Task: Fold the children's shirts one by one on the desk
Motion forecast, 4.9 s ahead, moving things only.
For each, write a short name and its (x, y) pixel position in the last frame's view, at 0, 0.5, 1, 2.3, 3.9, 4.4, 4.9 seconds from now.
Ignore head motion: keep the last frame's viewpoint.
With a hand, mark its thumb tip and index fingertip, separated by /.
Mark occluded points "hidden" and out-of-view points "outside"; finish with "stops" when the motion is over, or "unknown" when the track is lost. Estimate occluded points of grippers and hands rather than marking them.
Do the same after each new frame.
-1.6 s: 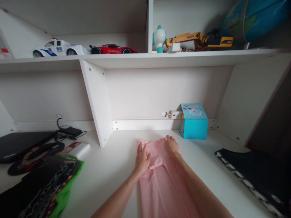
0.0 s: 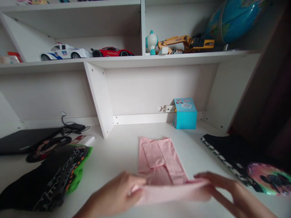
pink T-shirt with lettering: (163, 173) (159, 154) (158, 154) (179, 172) (241, 158) (249, 161) (261, 168)
black T-shirt with white print: (43, 177) (43, 177) (43, 177) (43, 177) (39, 181) (55, 172) (74, 162)
left hand: (142, 188)/(144, 195) (144, 138)/(144, 137) (141, 138)/(144, 132) (153, 164)/(153, 167) (68, 148)/(62, 150) unknown

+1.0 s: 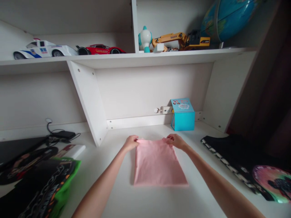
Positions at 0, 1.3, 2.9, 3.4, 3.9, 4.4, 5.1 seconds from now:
pink T-shirt with lettering: (157, 162) (183, 185) (248, 164) (261, 170) outside stops
black T-shirt with white print: (36, 188) (36, 188) outside (24, 205) (48, 191) (67, 180) (169, 177)
left hand: (138, 144)/(141, 137) (153, 177)/(153, 179) (49, 166)/(41, 168) unknown
right hand: (166, 139)/(168, 139) (200, 175)/(203, 178) (242, 167)/(238, 161) (232, 163)/(227, 160) (209, 166)/(204, 162) (189, 172)/(184, 166) (209, 154)/(213, 143)

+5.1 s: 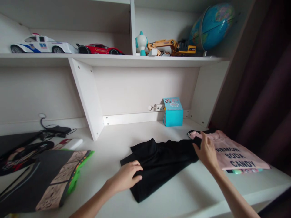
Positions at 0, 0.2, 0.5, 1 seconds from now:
left hand: (142, 176)/(146, 173) (138, 165)/(143, 163) (131, 155)/(134, 152) (116, 122)/(118, 118)
right hand: (191, 142)/(194, 133) (163, 169)/(158, 158) (156, 181)/(150, 178) (194, 119)/(193, 117)

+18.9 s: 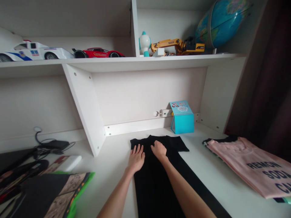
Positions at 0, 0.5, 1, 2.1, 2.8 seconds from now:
black T-shirt with white print: (161, 182) (162, 186) (170, 185) (163, 208) (164, 206)
left hand: (144, 153)/(143, 146) (146, 153)/(145, 146) (147, 154)/(145, 147) (137, 147)/(135, 141) (145, 144)/(145, 143)
right hand: (152, 145)/(154, 145) (155, 144)/(155, 142) (181, 143)/(186, 142) (139, 149)/(140, 148) (205, 214)/(207, 216)

